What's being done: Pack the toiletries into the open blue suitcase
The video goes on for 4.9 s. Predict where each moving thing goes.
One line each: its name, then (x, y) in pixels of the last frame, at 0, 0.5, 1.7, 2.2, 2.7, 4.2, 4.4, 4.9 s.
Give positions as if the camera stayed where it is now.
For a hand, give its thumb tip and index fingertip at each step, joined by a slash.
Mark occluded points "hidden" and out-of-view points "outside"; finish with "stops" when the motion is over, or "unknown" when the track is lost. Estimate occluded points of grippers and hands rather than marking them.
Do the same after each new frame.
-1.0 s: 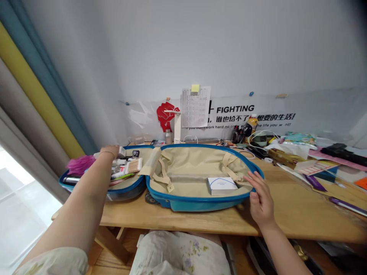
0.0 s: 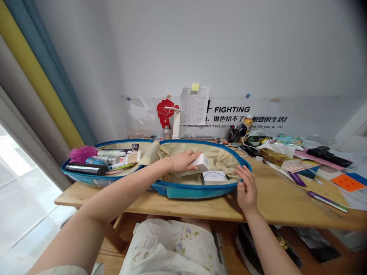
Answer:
long white carton: (195, 165) (190, 170) (186, 176) stops
glossy black cylindrical bottle: (86, 169) (86, 169) (86, 169) (93, 170) (94, 168) hidden (186, 180) (186, 180)
clear bottle with silver cap: (108, 160) (108, 160) (108, 160) (108, 160) (108, 160) (108, 160) (114, 155) (127, 146)
left hand: (197, 168)/(202, 154) (194, 174)/(197, 160) (174, 163)/(178, 153) (84, 173)/(99, 165) (89, 170)/(98, 163) (186, 180)/(186, 173) (148, 146)/(149, 145) (109, 164)/(115, 157)

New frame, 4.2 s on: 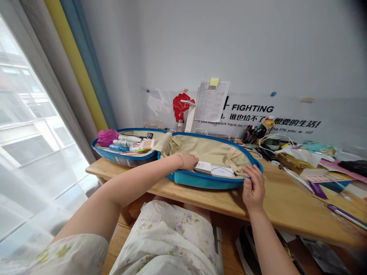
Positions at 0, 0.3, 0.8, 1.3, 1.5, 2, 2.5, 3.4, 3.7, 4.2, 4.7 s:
clear bottle with silver cap: (123, 144) (131, 139) (144, 131) (156, 124) (193, 142) (189, 154) stops
slim white spray bottle: (130, 138) (130, 138) (130, 138) (130, 138) (130, 138) (130, 138) (130, 138) (136, 139) (148, 120) (193, 147) (189, 151)
left hand: (193, 171)/(195, 165) (162, 136)/(163, 135) (127, 147)/(132, 142) (157, 131)/(160, 123) (191, 147)/(197, 140) (190, 159)/(195, 154) (191, 149)/(193, 148) (132, 142)/(135, 137) (147, 127)/(148, 120) (188, 152)/(194, 148) (184, 154)/(190, 152)

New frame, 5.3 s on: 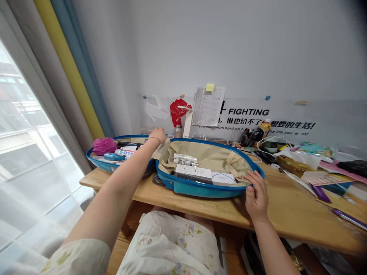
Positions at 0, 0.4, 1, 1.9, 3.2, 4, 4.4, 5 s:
pack of cotton swabs: (146, 152) (146, 152) (184, 132) (227, 180) stops
toothpaste tube: (126, 154) (126, 154) (126, 154) (126, 154) (126, 154) (129, 148) (138, 124) (222, 155)
left hand: (167, 137)/(164, 131) (155, 152)/(148, 147) (183, 142)/(180, 127) (227, 188)/(232, 174) (127, 154)/(128, 152) (129, 152)/(130, 149) (136, 120)/(134, 118) (226, 154)/(227, 154)

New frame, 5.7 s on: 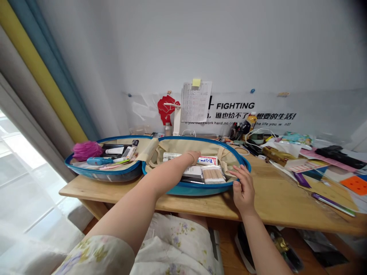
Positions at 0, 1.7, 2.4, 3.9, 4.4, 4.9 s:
small blue bottle: (99, 161) hidden (196, 150) (198, 163) stops

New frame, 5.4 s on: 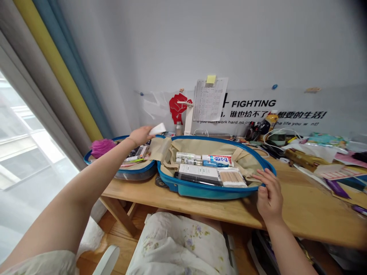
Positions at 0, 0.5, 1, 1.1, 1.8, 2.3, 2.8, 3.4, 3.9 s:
white squeeze tube: (157, 130) (194, 148) (191, 152) stops
small slim white box: (143, 152) (143, 152) (143, 152) (143, 152) (144, 149) (145, 150) (175, 150) (212, 149) (211, 153)
left hand: (154, 137)/(153, 131) (187, 151)/(188, 146) (185, 149)/(190, 146) (183, 140)/(186, 137) (146, 153)/(141, 154) (147, 157)/(143, 155) unknown

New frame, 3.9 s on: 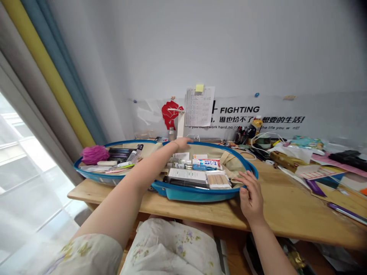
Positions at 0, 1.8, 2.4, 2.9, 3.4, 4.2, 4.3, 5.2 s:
small white bottle: hidden hidden (122, 159) (137, 143) (177, 156) (178, 160) (178, 160) (174, 159)
left hand: (187, 146)/(191, 143) (176, 165)/(178, 162) (120, 167)/(126, 164) (137, 146)/(138, 141) (177, 158)/(179, 154) (175, 161)/(178, 157) (175, 161)/(179, 157) (109, 167)/(112, 163)

